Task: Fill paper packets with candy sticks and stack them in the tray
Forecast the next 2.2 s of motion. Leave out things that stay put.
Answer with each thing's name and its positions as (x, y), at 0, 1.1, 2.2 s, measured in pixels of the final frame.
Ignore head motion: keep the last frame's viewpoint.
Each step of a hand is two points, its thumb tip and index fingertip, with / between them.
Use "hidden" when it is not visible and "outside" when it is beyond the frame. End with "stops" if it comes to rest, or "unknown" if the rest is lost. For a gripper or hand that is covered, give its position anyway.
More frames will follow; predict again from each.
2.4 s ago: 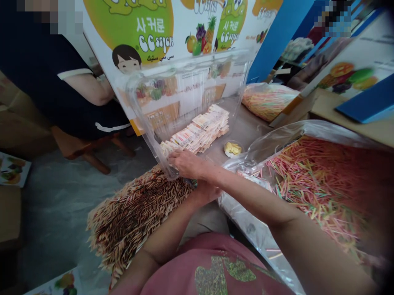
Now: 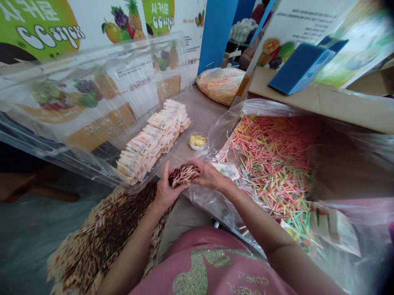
bundle of filled paper packets: (183, 175) (188, 174) (117, 153)
left hand: (185, 184)/(170, 162) (189, 181)/(188, 175) (150, 165)/(124, 144)
right hand: (189, 181)/(183, 162) (194, 179)/(190, 171) (139, 165)/(122, 148)

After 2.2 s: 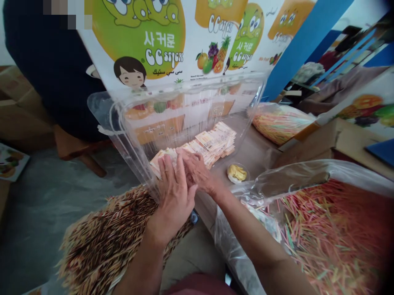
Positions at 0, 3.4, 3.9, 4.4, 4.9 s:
right hand: (178, 176)/(171, 156) outside outside outside (343, 288)/(333, 254)

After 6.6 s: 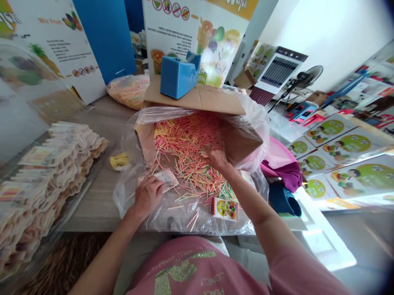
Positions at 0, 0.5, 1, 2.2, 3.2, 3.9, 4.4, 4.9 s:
printed paper packet: (166, 179) (167, 181) (169, 181) (164, 178) (159, 181) (151, 183) (100, 202) (100, 202)
small bunch of candy sticks: (206, 153) (217, 146) (220, 148) (173, 166) (171, 165) hidden hidden hidden
left hand: (162, 184)/(164, 188) (158, 181)/(161, 185) (159, 182)/(160, 188) (170, 181)/(166, 184) (162, 186)/(158, 190) (166, 183)/(165, 183) (125, 194)/(125, 184) (166, 189)/(167, 185)
right hand: (203, 155)/(205, 153) (210, 146)/(212, 149) (213, 143)/(206, 145) (174, 151)/(158, 169) (176, 148)/(153, 165) (148, 176)/(142, 178) (184, 146)/(182, 139) (194, 137)/(192, 134)

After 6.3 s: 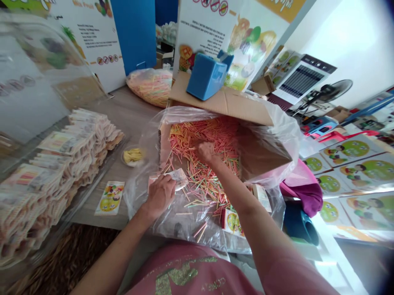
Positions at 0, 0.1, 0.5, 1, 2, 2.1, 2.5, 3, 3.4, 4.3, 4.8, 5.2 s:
small bunch of candy sticks: (198, 148) (197, 149) (201, 142) (211, 146) (187, 164) (186, 163) (201, 150) (211, 150) (209, 151) (192, 172) (190, 169) (186, 176)
left hand: (172, 185)/(173, 189) (170, 184)/(173, 188) (168, 189)/(171, 192) (168, 188)/(170, 192) (166, 188)/(169, 191) (167, 189)/(170, 192) (167, 189)/(169, 194) (166, 188)/(166, 194) (169, 186)/(167, 190) (184, 183)/(180, 181) (181, 183)/(178, 181) (179, 183)/(177, 181)

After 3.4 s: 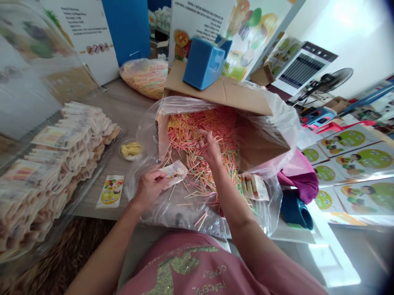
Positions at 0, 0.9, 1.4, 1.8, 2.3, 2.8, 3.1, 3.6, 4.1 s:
printed paper packet: (174, 173) (176, 172) (175, 170) (175, 171) (176, 172) (148, 182) (122, 185) (118, 191) (118, 191)
small bunch of candy sticks: (207, 143) (190, 164) (189, 161) (185, 168) (182, 167) hidden hidden hidden hidden
left hand: (168, 179)/(167, 183) (183, 175)/(180, 174) (180, 175)/(177, 173) (179, 176)/(177, 174) (184, 171)/(182, 169) (151, 182)/(154, 180) (122, 185)/(123, 173) (173, 181)/(176, 184) (174, 178)/(177, 182)
right hand: (209, 129)/(199, 132) (198, 145)/(182, 149) (203, 141)/(184, 143) (204, 142)/(187, 145) (187, 150)/(176, 152) (191, 149)/(185, 152) (195, 137)/(186, 133) (190, 136)/(178, 135) (215, 134)/(216, 130)

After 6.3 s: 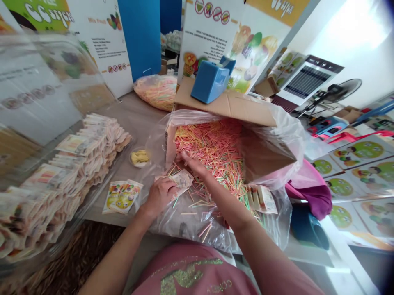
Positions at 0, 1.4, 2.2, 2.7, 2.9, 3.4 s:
printed paper packet: (181, 182) (184, 178) (182, 182) (175, 191) (145, 195) (124, 189)
small bunch of candy sticks: hidden (193, 170) (193, 179) hidden hidden hidden
left hand: (175, 186)/(176, 192) (190, 178)/(189, 178) (184, 182)/(186, 181) (175, 193)/(178, 192) (143, 200)/(146, 199) (150, 195)/(152, 191)

